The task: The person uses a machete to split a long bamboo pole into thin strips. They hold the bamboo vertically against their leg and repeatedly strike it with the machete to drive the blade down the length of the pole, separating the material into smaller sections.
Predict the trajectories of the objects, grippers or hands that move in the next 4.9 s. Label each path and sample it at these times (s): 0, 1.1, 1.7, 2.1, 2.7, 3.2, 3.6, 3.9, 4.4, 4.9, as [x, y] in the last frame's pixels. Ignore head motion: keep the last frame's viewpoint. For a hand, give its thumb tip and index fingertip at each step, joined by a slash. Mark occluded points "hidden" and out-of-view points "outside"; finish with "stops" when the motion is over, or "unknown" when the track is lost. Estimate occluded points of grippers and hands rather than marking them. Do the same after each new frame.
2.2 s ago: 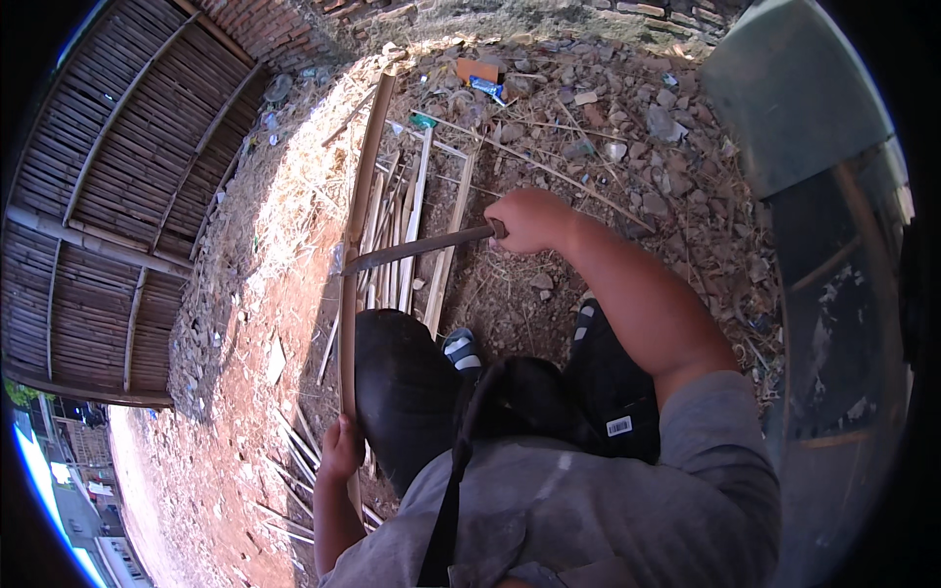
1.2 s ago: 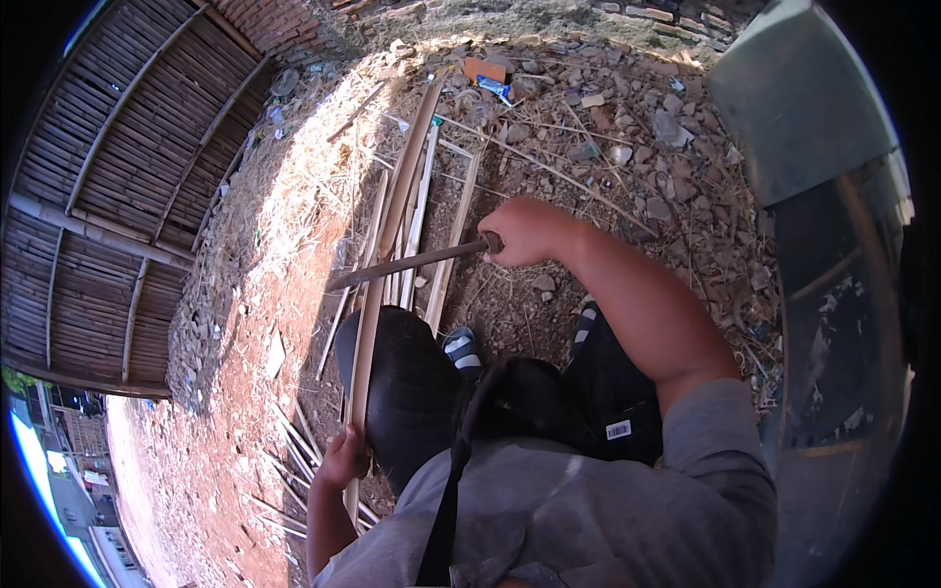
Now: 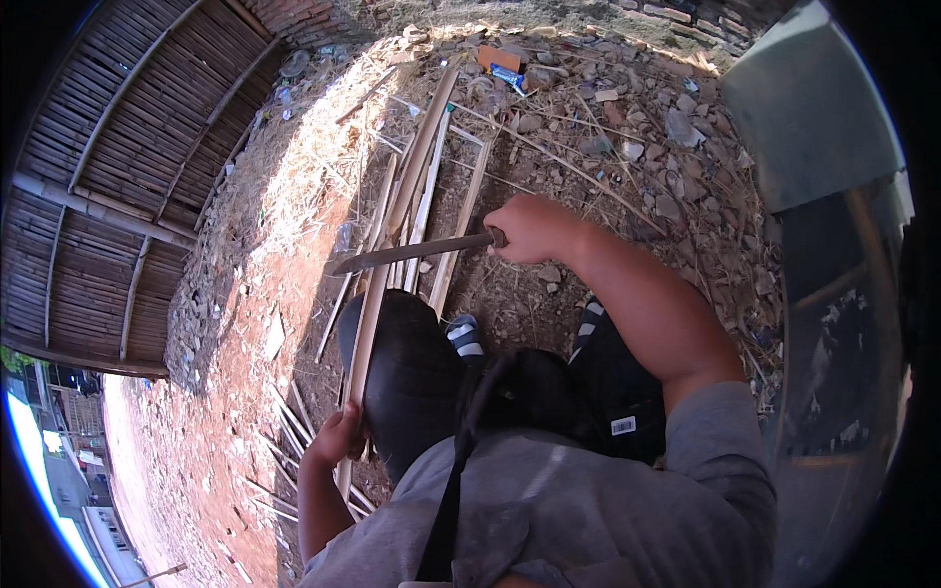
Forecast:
machete: [418, 250] [447, 177] [465, 148] [420, 227] [410, 281] [417, 235] [423, 240] [414, 262] [432, 217] [416, 264]
left hand: [350, 398]/[365, 433] [354, 398]/[364, 429] [352, 401]/[361, 428] [356, 405]/[358, 423] [362, 404]/[351, 416] [367, 399]/[354, 412] stops
right hand: [503, 252]/[505, 242] [514, 209]/[526, 200] [524, 197]/[541, 192] [498, 241]/[509, 227] [486, 275]/[493, 258] [498, 251]/[502, 240] [506, 254]/[510, 242] [500, 263]/[500, 253] [514, 236]/[523, 224] [501, 262]/[503, 252]

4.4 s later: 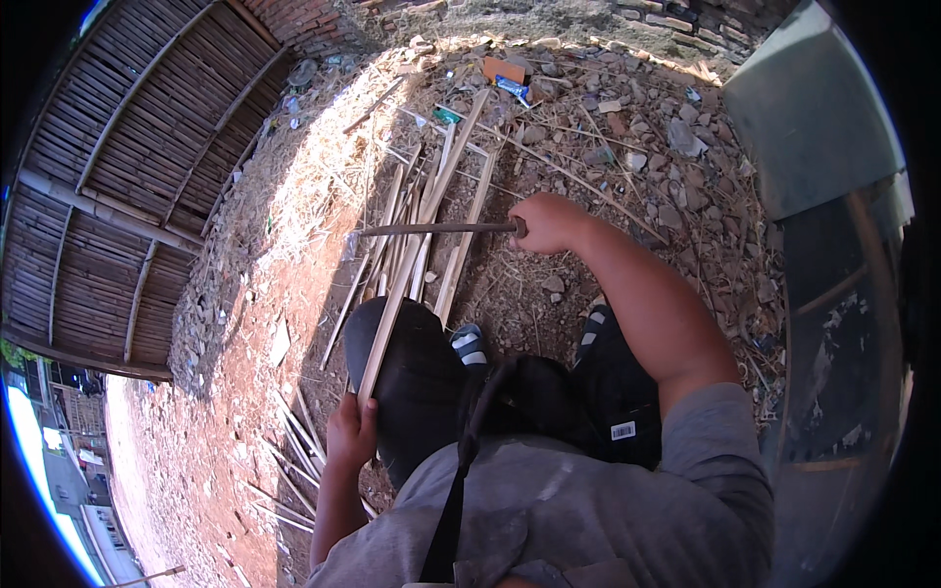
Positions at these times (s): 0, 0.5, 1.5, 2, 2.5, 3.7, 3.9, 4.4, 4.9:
machete: [437, 228] [422, 273] [420, 274] [419, 274] [419, 274] [416, 287] [429, 243] [421, 243] [420, 264]
right hand: [517, 246]/[526, 235] [504, 272]/[507, 262] unknown

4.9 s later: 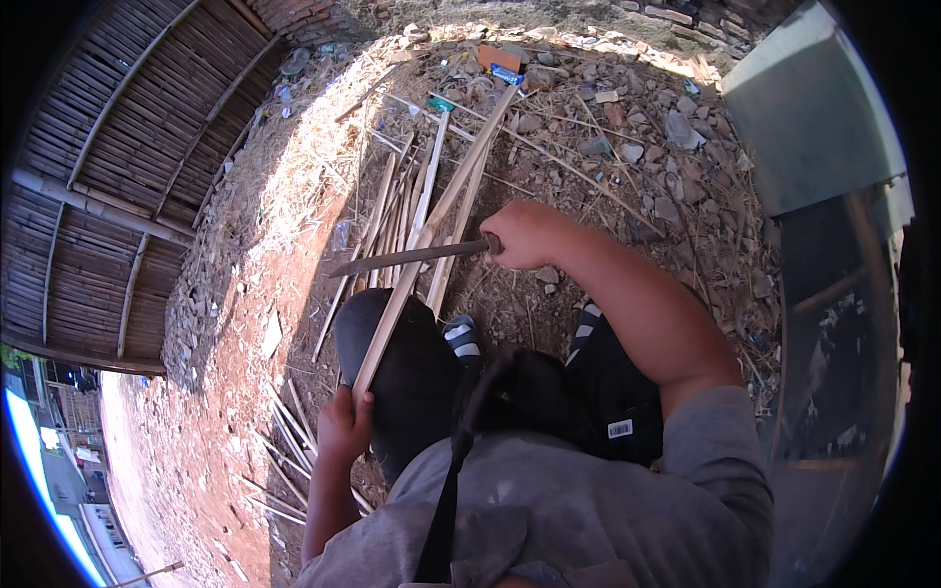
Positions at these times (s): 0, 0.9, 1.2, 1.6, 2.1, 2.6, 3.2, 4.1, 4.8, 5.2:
machete: [413, 254] [442, 185] [416, 258] [418, 233] [439, 199] [429, 231] [423, 225] [424, 224] [427, 221] [413, 274]
right hand: [494, 264]/[500, 247] [509, 225]/[520, 211] [498, 260]/[505, 243] [500, 256]/[506, 238] [511, 235]/[516, 218] [508, 250]/[512, 231] [502, 253]/[507, 231] [502, 253]/[505, 230] [508, 240]/[513, 220] [495, 273]/[500, 254]

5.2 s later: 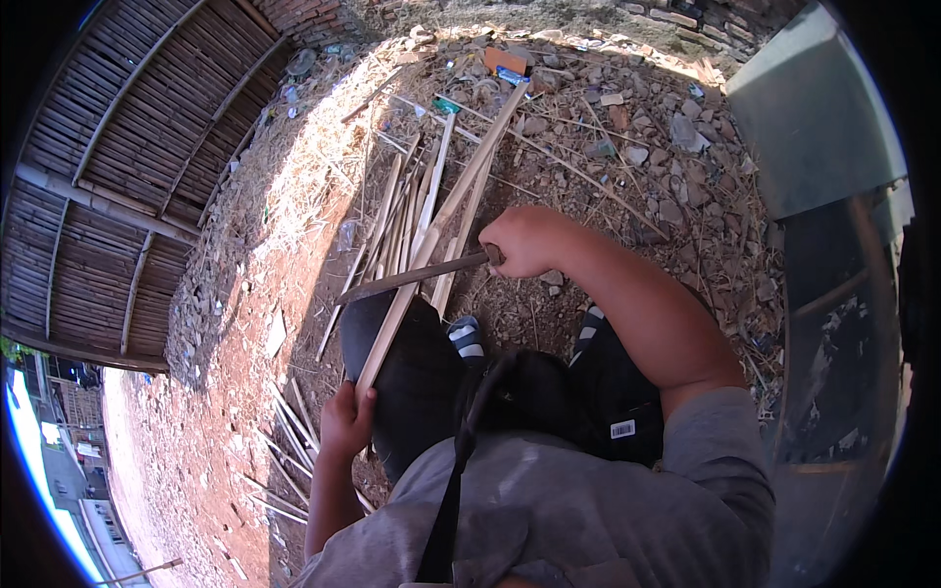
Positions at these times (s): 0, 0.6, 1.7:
machete: [418, 273] [420, 270] [424, 248]

